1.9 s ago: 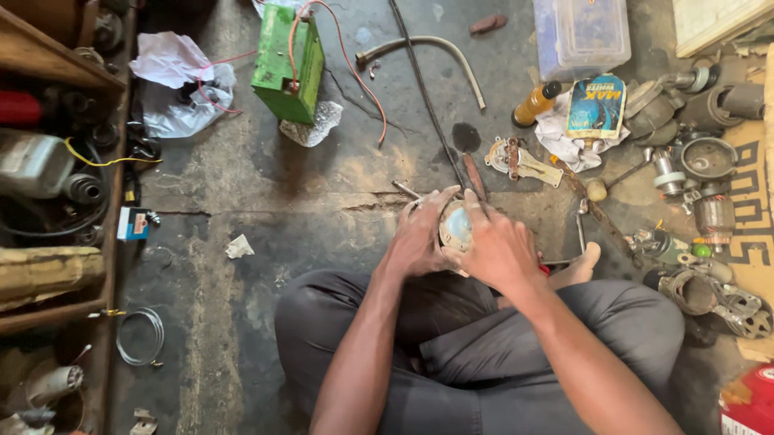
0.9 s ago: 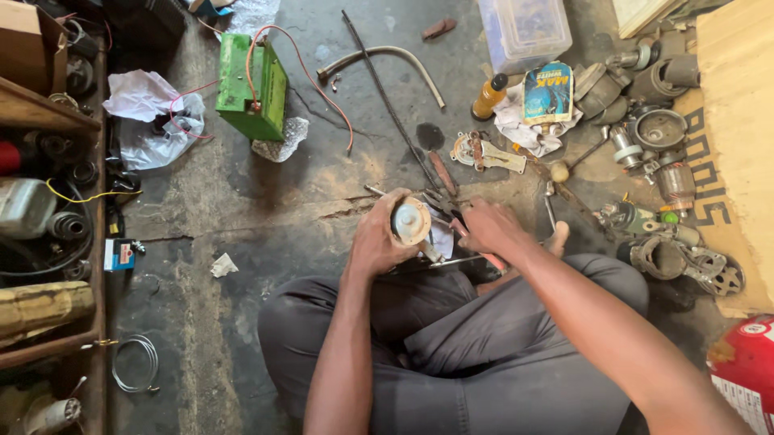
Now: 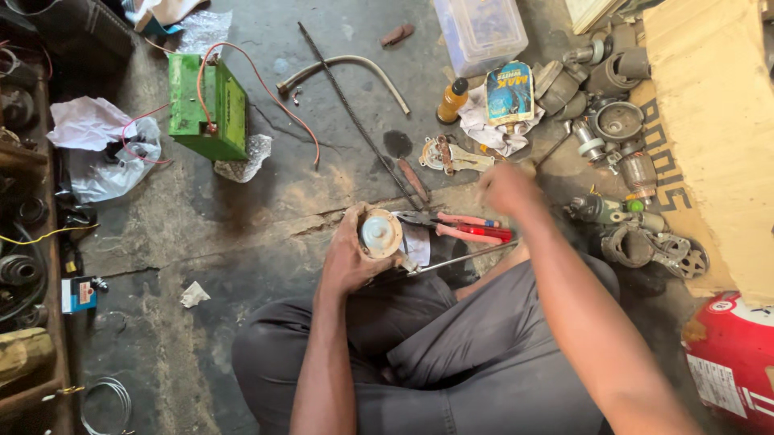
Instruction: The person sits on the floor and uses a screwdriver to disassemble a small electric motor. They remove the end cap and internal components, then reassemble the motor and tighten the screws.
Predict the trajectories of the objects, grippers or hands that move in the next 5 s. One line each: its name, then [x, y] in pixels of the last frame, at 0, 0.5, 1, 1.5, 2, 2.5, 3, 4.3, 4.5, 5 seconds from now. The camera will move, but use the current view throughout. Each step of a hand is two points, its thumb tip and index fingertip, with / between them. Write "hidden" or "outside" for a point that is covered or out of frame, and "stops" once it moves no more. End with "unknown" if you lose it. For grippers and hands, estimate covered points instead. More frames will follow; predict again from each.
long red-handled screwdriver: [457, 230] [457, 230] [454, 234] [625, 219] [451, 189] [425, 139] [456, 160] [426, 154] [385, 142] [321, 174]
pink-handled pliers: [445, 224] [441, 228] [440, 202] stops
left hand: [395, 257]/[363, 205] [395, 257]/[368, 208] [392, 254]/[366, 204] [398, 257]/[371, 204] [398, 249]/[372, 199] [397, 251]/[377, 203] [395, 254]/[379, 201] [394, 255]/[383, 206] [394, 252]/[380, 204] [383, 249]/[391, 211]
right hand: [484, 199]/[484, 191] [488, 253]/[483, 251] [497, 241]/[485, 235] [670, 223]/[657, 190] [513, 166]/[526, 153] [590, 168]/[553, 164] [584, 184]/[594, 195] [571, 182]/[578, 187] [544, 168]/[550, 178] [545, 173]/[507, 159]

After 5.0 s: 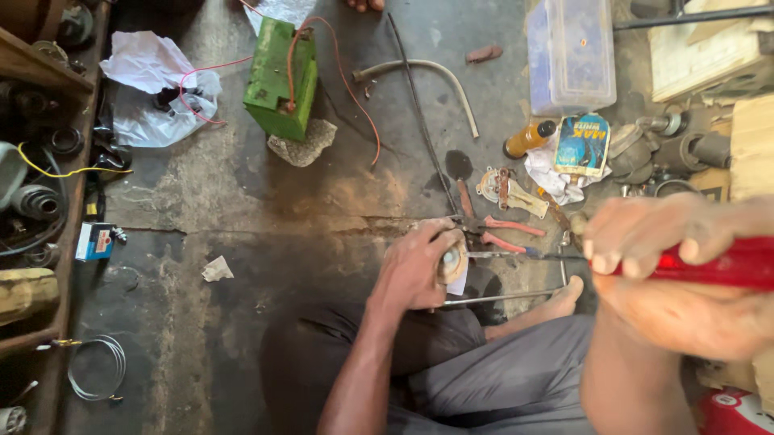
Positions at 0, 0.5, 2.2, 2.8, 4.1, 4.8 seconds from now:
small metal electric motor: [451, 262] [459, 262] [459, 270] [473, 275] [473, 270] [476, 269]
long red-handled screwdriver: [580, 257] [601, 276] hidden [650, 315] [646, 301] [638, 302]
left hand: [438, 272]/[458, 236] [462, 270]/[465, 232] [465, 281]/[470, 248] [475, 283]/[476, 245] stops
right hand: [758, 290]/[696, 253] [727, 335]/[713, 307] unknown

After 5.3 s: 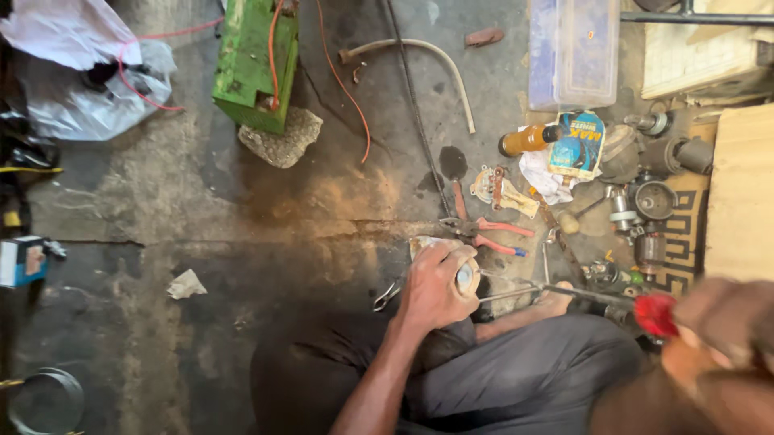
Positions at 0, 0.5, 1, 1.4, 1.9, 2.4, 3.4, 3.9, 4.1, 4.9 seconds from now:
small metal electric motor: [466, 279] [463, 285] [456, 283] [453, 279] [451, 275] [456, 272] [452, 273] stops
long red-handled screwdriver: [629, 304] [635, 327] [660, 356] [634, 333] [670, 377] [680, 390] outside [683, 394] [693, 434] [681, 373]
right hand: [772, 395]/[729, 389] outside outside outside outside outside outside outside outside outside

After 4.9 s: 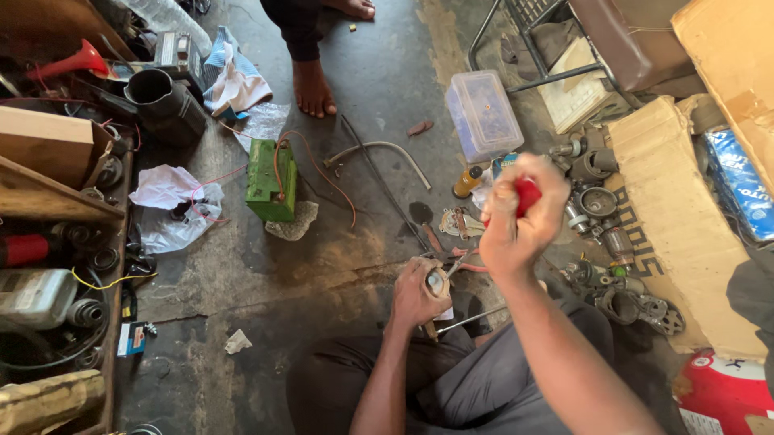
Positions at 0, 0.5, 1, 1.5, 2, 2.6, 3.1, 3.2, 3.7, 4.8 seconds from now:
long red-handled screwdriver: [489, 226] [477, 222] [484, 225] [490, 237] [481, 241] [494, 247] [500, 246] [512, 247] [507, 248] [499, 243]
right hand: [505, 184]/[523, 167] [503, 164]/[502, 169] [505, 194]/[527, 176] [531, 216]/[531, 201] [520, 228]/[524, 214] [519, 247]/[525, 224] [530, 245]/[549, 223] [528, 247]/[561, 224] [533, 250]/[578, 222] [528, 244]/[542, 217]

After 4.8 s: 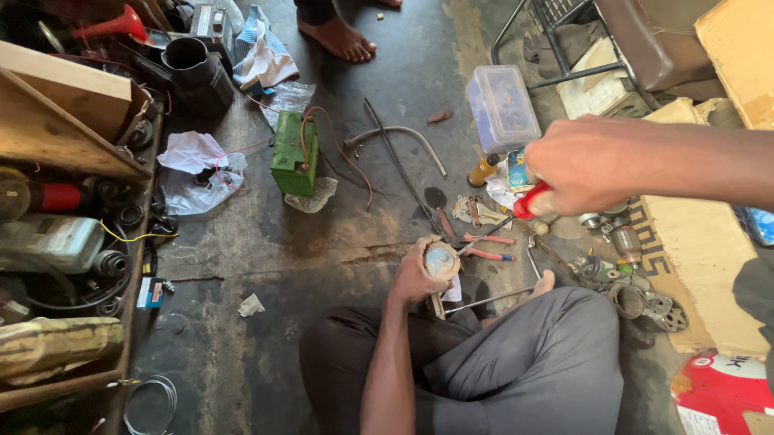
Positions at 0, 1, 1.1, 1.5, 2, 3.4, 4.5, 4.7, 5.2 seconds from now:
long red-handled screwdriver: [518, 211] [500, 218] [504, 216] [511, 214] [496, 218] [523, 210] [527, 212] [529, 211] [507, 210]
right hand: [547, 211]/[562, 188] [534, 210]/[533, 201] [551, 204]/[535, 198] [551, 207]/[556, 194] [534, 212]/[540, 200] [550, 195]/[565, 187] [558, 185]/[578, 187] [555, 186]/[580, 187] [537, 195]/[561, 176]

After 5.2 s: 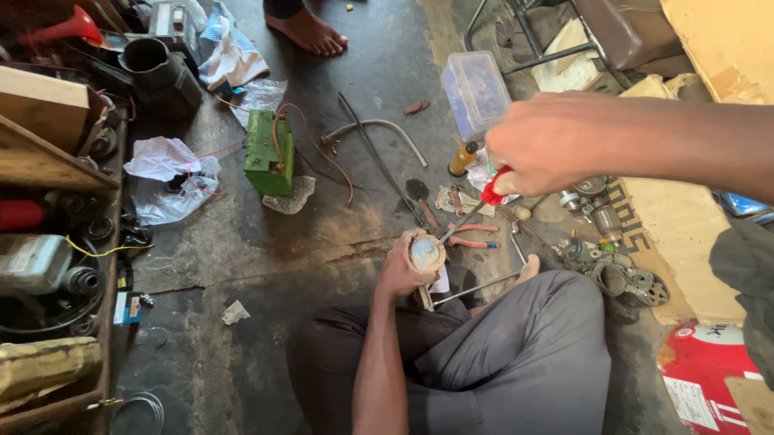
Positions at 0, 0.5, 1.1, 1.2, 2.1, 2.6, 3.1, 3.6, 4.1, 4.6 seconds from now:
long red-handled screwdriver: [486, 199] [504, 201] [508, 197] [509, 196] [517, 179] [475, 182] [475, 188] [477, 183] [476, 194] [483, 188]
right hand: [514, 182]/[537, 162] [532, 177]/[545, 172] [533, 173]/[543, 172] [537, 172]/[544, 169] [516, 139]/[524, 149] [459, 156]/[467, 166] [481, 186]/[478, 189] [468, 166]/[504, 123] [471, 182]/[505, 146] [486, 176]/[517, 143]

